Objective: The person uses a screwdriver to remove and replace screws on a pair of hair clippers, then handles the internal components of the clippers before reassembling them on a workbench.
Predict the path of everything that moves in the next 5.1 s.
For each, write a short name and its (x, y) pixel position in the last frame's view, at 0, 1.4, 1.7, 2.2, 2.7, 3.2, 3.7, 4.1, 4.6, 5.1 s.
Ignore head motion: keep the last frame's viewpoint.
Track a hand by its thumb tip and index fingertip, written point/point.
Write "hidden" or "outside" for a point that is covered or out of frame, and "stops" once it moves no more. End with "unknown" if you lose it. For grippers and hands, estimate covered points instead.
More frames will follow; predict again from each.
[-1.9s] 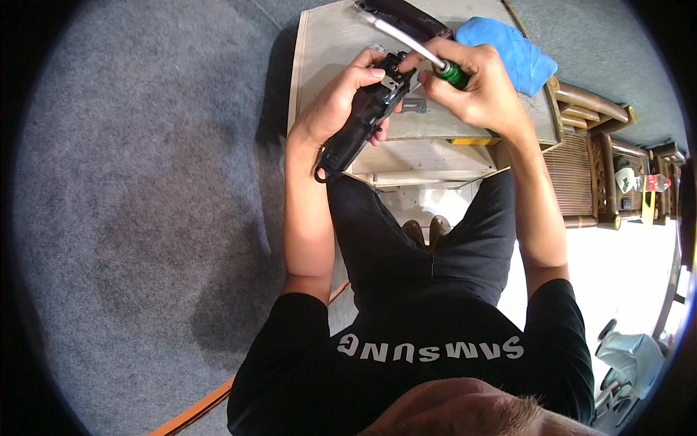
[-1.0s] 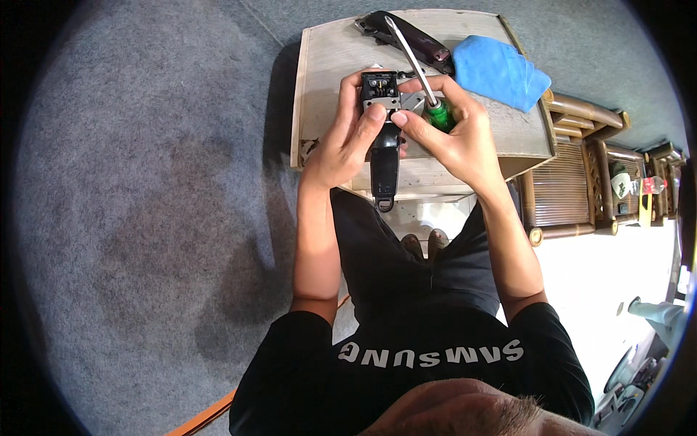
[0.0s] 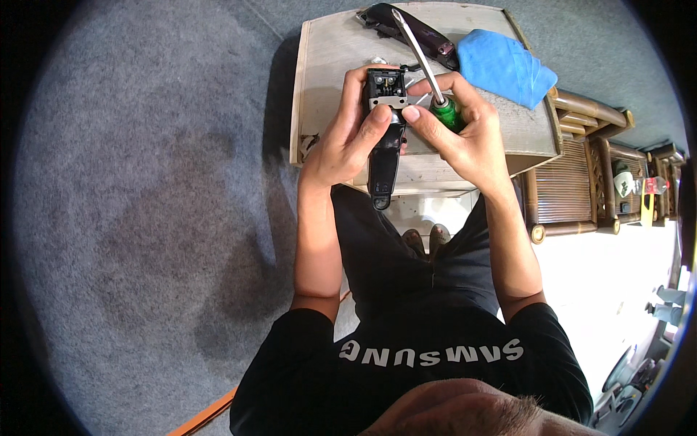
silver metal bracket with two holes: (389, 101) (397, 99) (402, 97) stops
left hand: (387, 107)/(390, 76) (393, 109)/(386, 73) (395, 108)/(392, 76) (396, 109)/(399, 69) (390, 112)/(393, 71) (400, 105)/(392, 72) stops

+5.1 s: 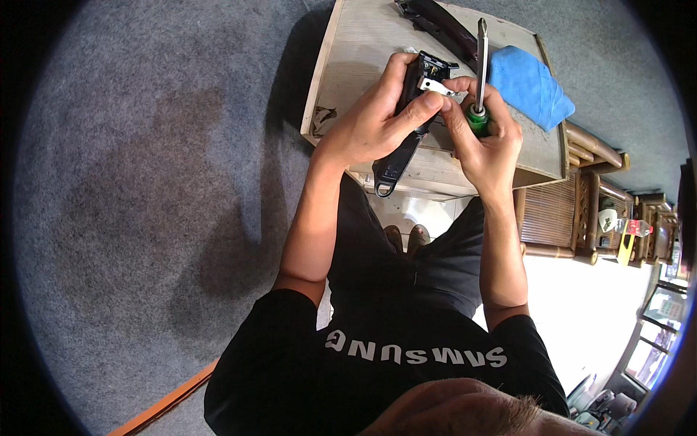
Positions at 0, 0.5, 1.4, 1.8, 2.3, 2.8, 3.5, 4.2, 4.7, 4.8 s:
black hair clipper body: (411, 126) (411, 126) (412, 126) (410, 127) (411, 127) (396, 118) (358, 111) stops
green-handled screwdriver: (479, 101) (484, 104) (480, 98) (475, 98) (476, 99) (479, 98) (518, 95) (455, 59) stops
silver metal bracket with two holes: (436, 87) (439, 88) (435, 83) (433, 82) (435, 83) (408, 71) (361, 54) (372, 55) stops
left hand: (438, 100)/(425, 73) (439, 100)/(426, 74) (437, 96)/(426, 71) (439, 93)/(427, 72) (436, 95)/(429, 69) (403, 76)/(415, 68) (336, 41)/(391, 59) (351, 40)/(396, 63) stops
right hand: (440, 104)/(449, 84) (443, 104)/(450, 83) (442, 97)/(449, 80) (439, 97)/(449, 82) (439, 97)/(450, 82) (441, 97)/(463, 67) (490, 82)/(481, 90) (447, 67)/(450, 56) (446, 70)/(454, 64) (445, 70)/(454, 64)

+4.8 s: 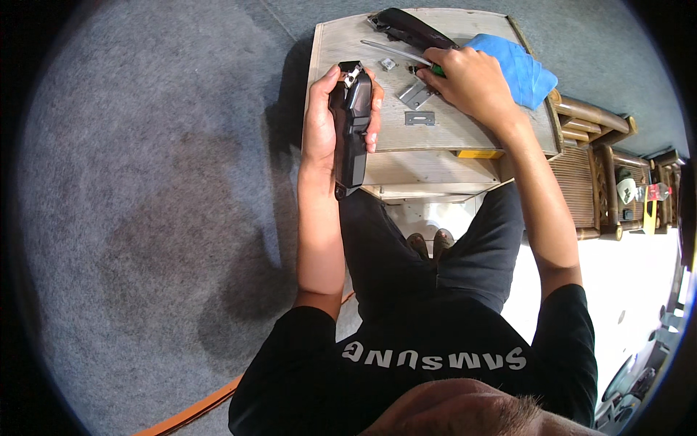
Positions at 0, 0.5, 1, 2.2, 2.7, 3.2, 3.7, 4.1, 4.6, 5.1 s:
black hair clipper body: (351, 126) (354, 126) (353, 127) (359, 130) (363, 130) (372, 129) (372, 129) (366, 130) stops
green-handled screwdriver: (430, 64) (434, 59) (456, 68) (418, 82) (421, 79) (427, 77) (432, 79) (423, 76) stops
silver metal bracket with two holes: (350, 76) (352, 75) (351, 78) (362, 83) (365, 85) (367, 81) (363, 80) (358, 85) (354, 91) (352, 88)
small black lever with screw: (414, 69) (402, 65) (421, 58) (376, 85) (378, 85) (387, 82) (389, 82) (386, 86) (377, 91) (378, 86)
left hand: (329, 68)/(373, 79) (331, 66)/(375, 78) (330, 68)/(374, 80) (343, 70)/(383, 95) (353, 76)/(381, 92) (354, 71)/(386, 88) (366, 75)/(388, 77) (376, 86)/(388, 78) (386, 107)/(386, 82) (368, 88)/(382, 79)
right hand: (424, 73)/(433, 66) (417, 64)/(415, 55) (433, 60)/(425, 78) (384, 90)/(381, 96) (384, 94)/(386, 92) (392, 86)/(397, 89) (393, 86)/(396, 89) (388, 90)/(393, 99) (381, 93)/(406, 101) (381, 93)/(405, 100)

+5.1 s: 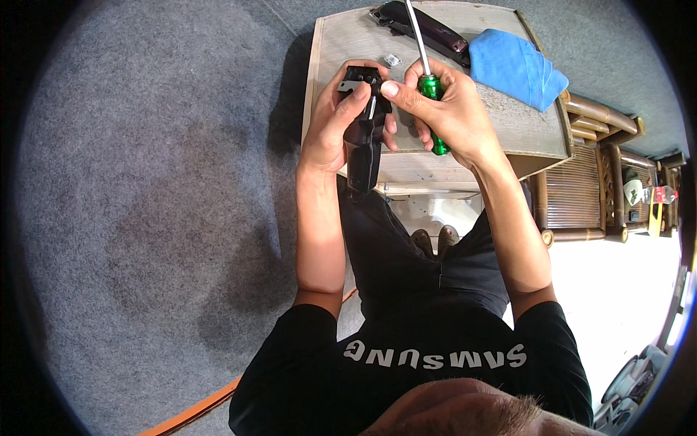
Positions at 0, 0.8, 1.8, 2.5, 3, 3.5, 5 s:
green-handled screwdriver: (427, 73) (459, 66) (462, 108) (474, 99) (481, 90) stops
left hand: (368, 87)/(384, 77) (362, 72)/(378, 72) (366, 73)/(378, 72) (376, 75)/(382, 71) (382, 74)/(386, 71) (373, 74)/(383, 71) (359, 63)/(381, 74)
right hand: (382, 91)/(409, 99) (453, 80)/(447, 64) (472, 125)/(467, 107) (481, 120)/(476, 91) (502, 112)/(514, 88) (514, 116)/(521, 88) (537, 109)/(544, 92)

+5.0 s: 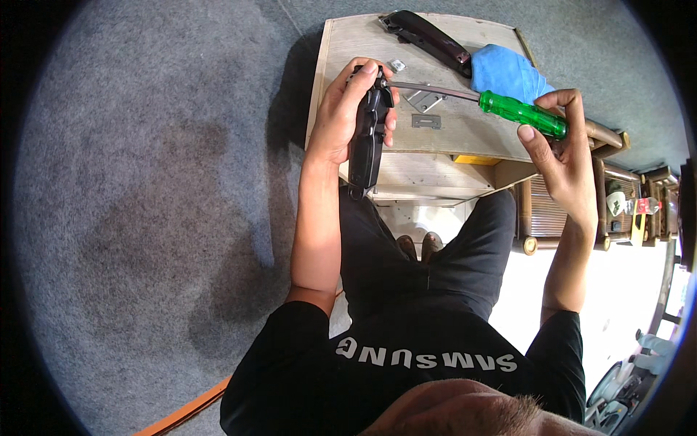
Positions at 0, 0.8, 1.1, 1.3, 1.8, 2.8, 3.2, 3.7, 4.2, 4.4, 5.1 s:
green-handled screwdriver: (478, 99) (478, 106) (477, 106) (478, 106) (477, 107) (481, 116) (480, 115) (483, 113) (481, 119) (483, 115) (488, 119)
silver metal bracket with two holes: (354, 77) (353, 79) (353, 78) (354, 78) (355, 79) (357, 80) (358, 81) (360, 80) (358, 80) (360, 79) (370, 85)
right hand: (532, 118)/(538, 104) (526, 129)/(537, 121) (524, 132)/(535, 116) (517, 130)/(535, 121) (521, 135)/(535, 120) (519, 150)/(540, 127) (516, 151)/(537, 136) (523, 139)/(544, 121) (518, 152)/(543, 132) (515, 144)/(541, 123) (524, 156)/(548, 138)

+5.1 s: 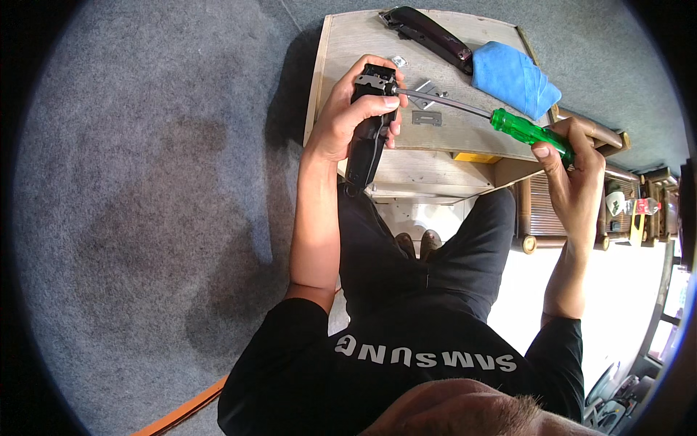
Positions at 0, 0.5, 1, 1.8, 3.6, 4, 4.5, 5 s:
right hand: (526, 154)/(550, 137) (514, 148)/(542, 132) (524, 146)/(550, 128) (525, 150)/(542, 141) (507, 141)/(526, 126) (506, 135)/(522, 121) (503, 135)/(519, 118) (500, 135)/(518, 115)

